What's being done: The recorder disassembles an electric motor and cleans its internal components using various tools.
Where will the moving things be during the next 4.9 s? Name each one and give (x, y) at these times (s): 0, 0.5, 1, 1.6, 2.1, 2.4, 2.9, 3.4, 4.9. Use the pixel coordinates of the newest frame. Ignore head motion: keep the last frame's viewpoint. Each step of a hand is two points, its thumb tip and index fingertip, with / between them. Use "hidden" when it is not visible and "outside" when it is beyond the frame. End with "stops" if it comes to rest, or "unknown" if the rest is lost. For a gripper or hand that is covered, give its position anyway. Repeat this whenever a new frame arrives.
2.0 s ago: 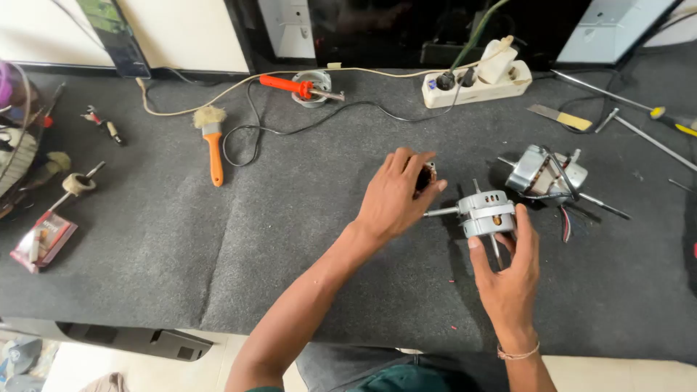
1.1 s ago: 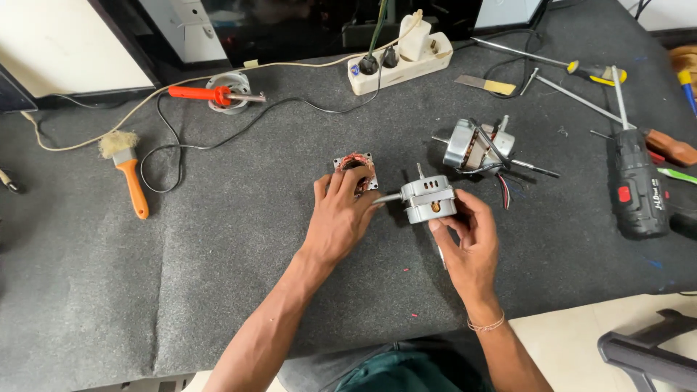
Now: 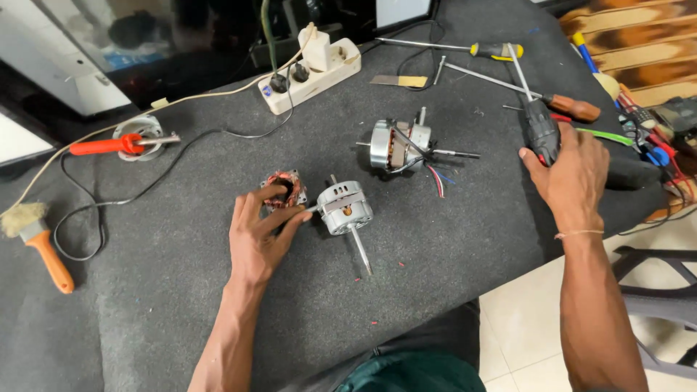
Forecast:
silver vented motor housing with shaft: (344, 207) (344, 207) (344, 207) (344, 207) (333, 212) (342, 212) (341, 217) (339, 234) (354, 204)
black cordless drill: (543, 136) (521, 190) (571, 333) (376, 374) outside (317, 382) (287, 370) (298, 365) (324, 388)
left hand: (307, 216)/(301, 208) (306, 216)/(300, 207) (375, 310)/(370, 265) outside/(382, 346) outside/(304, 386) outside/(316, 362) (317, 375)/(301, 359) (324, 368)/(309, 353) (352, 391)/(339, 381)
right hand: (526, 154)/(554, 131) (505, 205)/(532, 173) (616, 314)/(602, 275) (418, 304)/(372, 305) (328, 244)/(309, 206) (325, 240)/(330, 190) (327, 225)/(330, 192) (323, 246)/(312, 217) (343, 190)/(333, 188)

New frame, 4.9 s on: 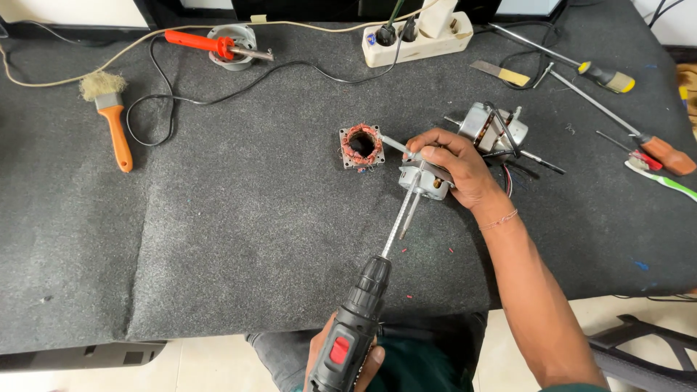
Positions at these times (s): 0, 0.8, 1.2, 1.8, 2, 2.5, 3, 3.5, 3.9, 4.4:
black cordless drill: (348, 338) (370, 341) (358, 335) (353, 332) (354, 334) (344, 329) (334, 320) (329, 315) (341, 322) (339, 324)
left hand: (383, 348)/(371, 336) (370, 339)/(373, 309) (385, 338)/(376, 324) (380, 339)/(373, 332) (380, 340)/(375, 333) (382, 342)/(355, 307) (370, 341)/(340, 324) (361, 348)/(324, 328) (385, 345)/(342, 324) (379, 334)/(362, 310)

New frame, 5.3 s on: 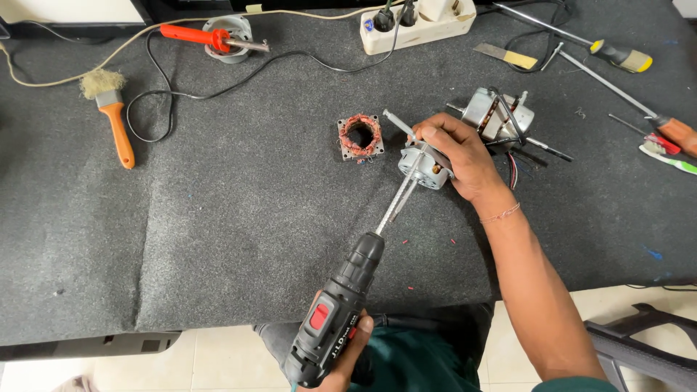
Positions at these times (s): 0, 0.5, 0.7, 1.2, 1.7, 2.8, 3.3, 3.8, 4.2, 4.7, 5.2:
silver vented motor housing with shaft: (427, 162) (426, 162) (426, 163) (428, 165) (425, 163) (422, 147) (423, 150) (442, 158) (453, 164) (450, 170) (451, 169)
black cordless drill: (332, 311) (330, 310) (328, 310) (327, 311) (309, 316) (297, 315) (302, 315) (321, 327) (333, 318) (333, 327) (338, 326)
left hand: (370, 324)/(357, 305) (368, 327)/(352, 306) (367, 329)/(350, 309) (364, 329)/(348, 307) (350, 325)/(337, 309) (334, 325)/(310, 309) (341, 331)/(323, 302) (354, 347)/(350, 320) (368, 333)/(361, 320) (366, 341)/(356, 314) (373, 339)/(360, 311)
right hand: (427, 134)/(419, 137) (428, 135)/(422, 136) (431, 132)/(419, 131) (435, 143)/(426, 141) (434, 141)/(434, 139) (380, 169)/(377, 163) (423, 186)/(447, 128) (434, 185)/(450, 127) (438, 185)/(451, 141) (464, 167)/(453, 153) (470, 168)/(463, 153)

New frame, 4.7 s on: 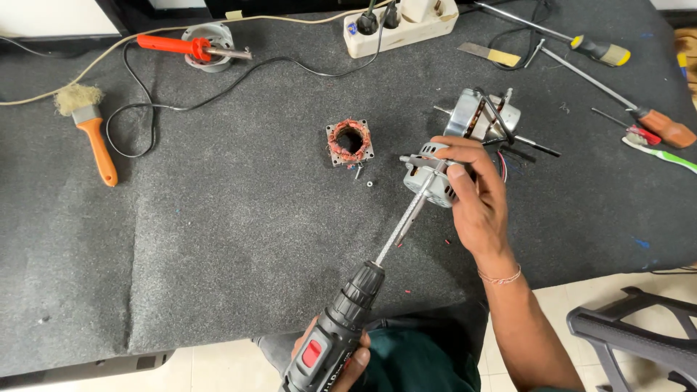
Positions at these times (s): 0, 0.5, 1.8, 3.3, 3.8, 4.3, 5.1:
silver vented motor housing with shaft: (436, 174) (436, 173) (434, 183) (431, 183) (431, 178) (418, 157) (430, 166)
black cordless drill: (329, 340) (334, 338) (326, 343) (323, 342) (301, 349) (279, 307) (302, 228)
left hand: (364, 351)/(351, 325) (370, 349)/(355, 321) (360, 354)/(349, 327) (360, 360)/(351, 340) (346, 365)/(333, 339) (287, 325)/(264, 275) (299, 264)/(292, 198)
right hand: (449, 171)/(438, 157) (455, 171)/(447, 157) (468, 164)/(448, 166) (465, 165)/(448, 171) (454, 155)/(443, 158) (427, 135)/(423, 140) (438, 182)/(439, 170)

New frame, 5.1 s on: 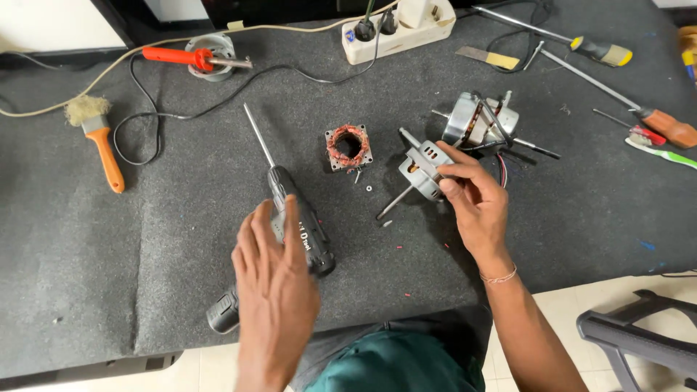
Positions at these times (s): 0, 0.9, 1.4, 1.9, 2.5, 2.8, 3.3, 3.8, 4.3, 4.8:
yellow and black handled screwdriver: (580, 45) (580, 45) (580, 45) (580, 45) (580, 45) (569, 49) (578, 165) (289, 225) (198, 207) (188, 239)
left hand: (299, 265)/(292, 201) (384, 209)/(379, 182) (378, 201)/(391, 187) (400, 203)/(388, 187) (393, 201)/(389, 190) (392, 201)/(387, 190) (405, 206)/(389, 180) (305, 241)/(288, 206) (208, 214)/(193, 198) (192, 257)/(180, 239)
right hand: (437, 186)/(437, 174) (418, 226)/(416, 221) (467, 174)/(469, 153) (471, 153)/(499, 97) (569, 62)/(583, 28) (554, 53)/(558, 43) (578, 137)/(565, 125) (536, 140)/(535, 135) (624, 146)/(652, 119) (635, 135)/(639, 127)

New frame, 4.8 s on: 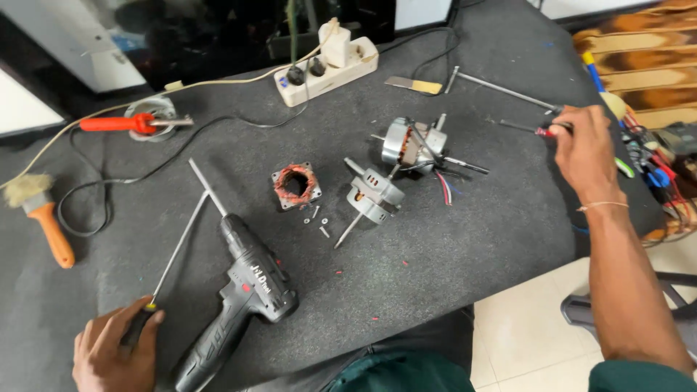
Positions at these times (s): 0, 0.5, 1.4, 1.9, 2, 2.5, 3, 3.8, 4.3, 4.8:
yellow and black handled screwdriver: (150, 307) (136, 328) (147, 310) (154, 333) stops
long screwdriver with orange-brown handle: (556, 110) (556, 110) (540, 160) (603, 180) (537, 201) (387, 264) (176, 272) (170, 278) (176, 277) (176, 277)
small red screwdriver: (542, 132) (542, 132) (545, 168) (604, 178) (531, 223) (412, 252) (358, 266) (208, 285) stops
green and white toothbrush: (621, 164) (622, 181) (624, 210) (571, 256) (506, 292) (295, 321) (168, 275) stops
left hand: (159, 324)/(144, 308) (159, 331)/(144, 312) (154, 324)/(142, 306) (166, 320)/(122, 315) (250, 341)/(224, 312) (325, 349)/(331, 330) (196, 300)/(173, 316) (152, 286)/(149, 284) (179, 287)/(141, 278) (243, 305)/(214, 285)
right hand: (555, 131)/(556, 124) (518, 137)/(545, 110) (531, 160)/(551, 165) (622, 149)/(595, 169) (568, 178)/(534, 200) (400, 262)/(387, 270) (330, 278)/(315, 261) (239, 316)/(219, 271) (438, 212)/(458, 185) (387, 228)/(407, 187)

